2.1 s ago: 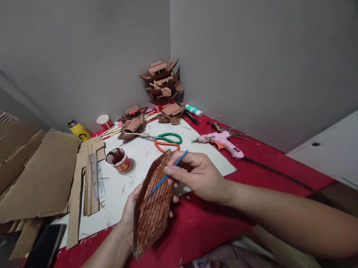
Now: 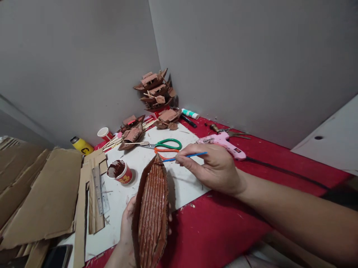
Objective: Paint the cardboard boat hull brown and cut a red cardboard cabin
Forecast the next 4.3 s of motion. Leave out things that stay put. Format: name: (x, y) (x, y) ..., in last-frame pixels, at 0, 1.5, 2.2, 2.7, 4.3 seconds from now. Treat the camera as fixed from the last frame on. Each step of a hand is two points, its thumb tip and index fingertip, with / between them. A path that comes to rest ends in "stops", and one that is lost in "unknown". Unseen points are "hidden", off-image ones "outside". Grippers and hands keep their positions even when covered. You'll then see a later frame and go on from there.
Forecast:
brown cardboard boat hull: (152, 212) (148, 213) (146, 203) (140, 195) (127, 196)
blue paintbrush: (182, 157) (174, 177) (177, 207) (183, 220) (176, 188)
left hand: (144, 192)/(165, 200) (136, 190)/(151, 191) (132, 189)/(140, 187) (125, 193)/(130, 185) (105, 190)/(115, 172)
right hand: (177, 158)/(177, 161) (173, 178)/(171, 181) (171, 207)/(175, 212) (178, 225)/(181, 234) (179, 179)/(179, 184)

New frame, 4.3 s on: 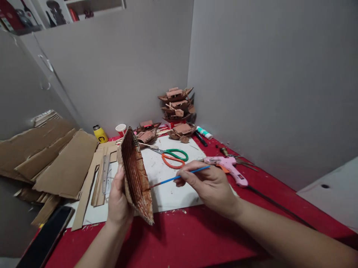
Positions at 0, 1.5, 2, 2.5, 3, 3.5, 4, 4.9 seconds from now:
brown cardboard boat hull: (136, 176) (163, 192) (162, 194) (160, 194) (159, 193) (145, 166) (153, 170) (166, 172)
blue paintbrush: (177, 178) (189, 166) (195, 163) (198, 165) (213, 151) (205, 147) (199, 153) (201, 150)
left hand: (123, 164)/(131, 156) (156, 172)/(160, 169) (156, 173)/(160, 169) (157, 173)/(165, 173) (153, 173)/(160, 171) (136, 168)/(129, 155) (159, 179)/(138, 162) (162, 182)/(138, 160)
right hand: (181, 172)/(180, 177) (191, 166)/(188, 169) (194, 162)/(191, 165) (197, 162)/(196, 166) (209, 151)/(206, 150) (208, 161)/(195, 146) (201, 189)/(188, 153) (204, 183)/(197, 151)

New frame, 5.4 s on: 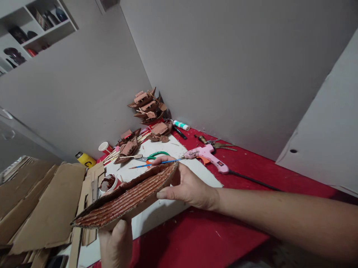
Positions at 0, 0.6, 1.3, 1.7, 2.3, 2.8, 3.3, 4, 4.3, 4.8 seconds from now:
brown cardboard boat hull: (128, 197) (122, 194) (122, 205) (129, 205) (133, 212) (137, 211) (138, 210) (139, 215) (139, 214) (140, 211)
blue paintbrush: (155, 165) (155, 170) (162, 184) (159, 201) (158, 196) (161, 195) (164, 215) (164, 190) (162, 203) (166, 204)
left hand: (122, 209)/(108, 189) (95, 205)/(98, 186) (107, 194)/(122, 184) (115, 193)/(126, 186) (120, 194)/(128, 186) (125, 192)/(132, 184) (126, 191)/(134, 185) stops
right hand: (158, 197)/(155, 165) (155, 213)/(150, 174) (165, 176)/(158, 187) (159, 206)/(154, 210) (160, 199)/(153, 201) (161, 194)/(156, 201) (161, 213)/(163, 222) (163, 190)/(156, 192) (160, 203)/(159, 209) (162, 208)/(163, 214)

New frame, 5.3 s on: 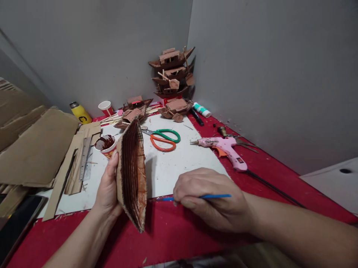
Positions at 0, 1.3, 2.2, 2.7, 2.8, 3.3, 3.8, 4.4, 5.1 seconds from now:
brown cardboard boat hull: (132, 173) (133, 176) (129, 170) (124, 182) (125, 184) (117, 186) (121, 185) (139, 168) (139, 163)
blue paintbrush: (190, 197) (186, 189) (192, 195) (193, 183) (193, 166) (206, 137) (214, 119) (195, 125) (169, 152)
left hand: (120, 153)/(130, 148) (121, 153)/(134, 153) (115, 151)/(127, 147) (117, 153)/(137, 156) (119, 153)/(138, 155) (119, 156)/(129, 151) (120, 160)/(128, 152) (118, 154)/(130, 143) (131, 174)/(112, 139)
right hand: (184, 200)/(179, 209) (181, 189)/(175, 200) (185, 195)/(180, 207) (188, 179)/(183, 191) (190, 162)/(186, 174) (210, 128)/(197, 141) (213, 119)/(201, 120) (187, 133)/(177, 124) (159, 194)/(153, 144)

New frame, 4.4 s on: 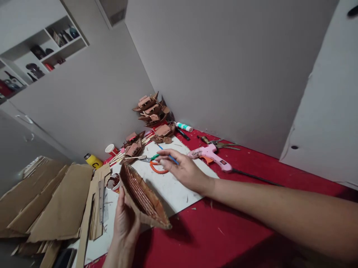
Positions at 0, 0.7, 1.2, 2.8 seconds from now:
brown cardboard boat hull: (143, 197) (142, 190) (150, 172) (162, 189)
blue paintbrush: (167, 153) (162, 175) (167, 158) (133, 168)
red paper cup of brown paint: (114, 183) (114, 183) (114, 183) (118, 190)
left hand: (126, 189)/(132, 178) (133, 201)/(118, 179) (136, 195)/(117, 175) (127, 194)/(100, 181)
right hand: (161, 162)/(158, 155) (159, 214)/(149, 173) (164, 185)/(157, 160) (112, 174)/(119, 179)

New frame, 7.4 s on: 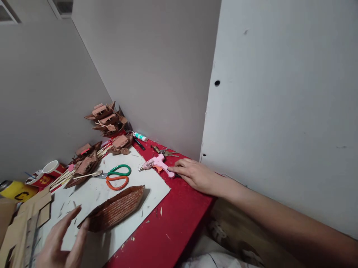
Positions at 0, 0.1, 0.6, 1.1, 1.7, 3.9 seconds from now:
right hand: (179, 172)/(168, 172) (181, 172)/(168, 171) (181, 173)/(168, 170) (178, 172)/(169, 170) (185, 163)/(178, 162) outside

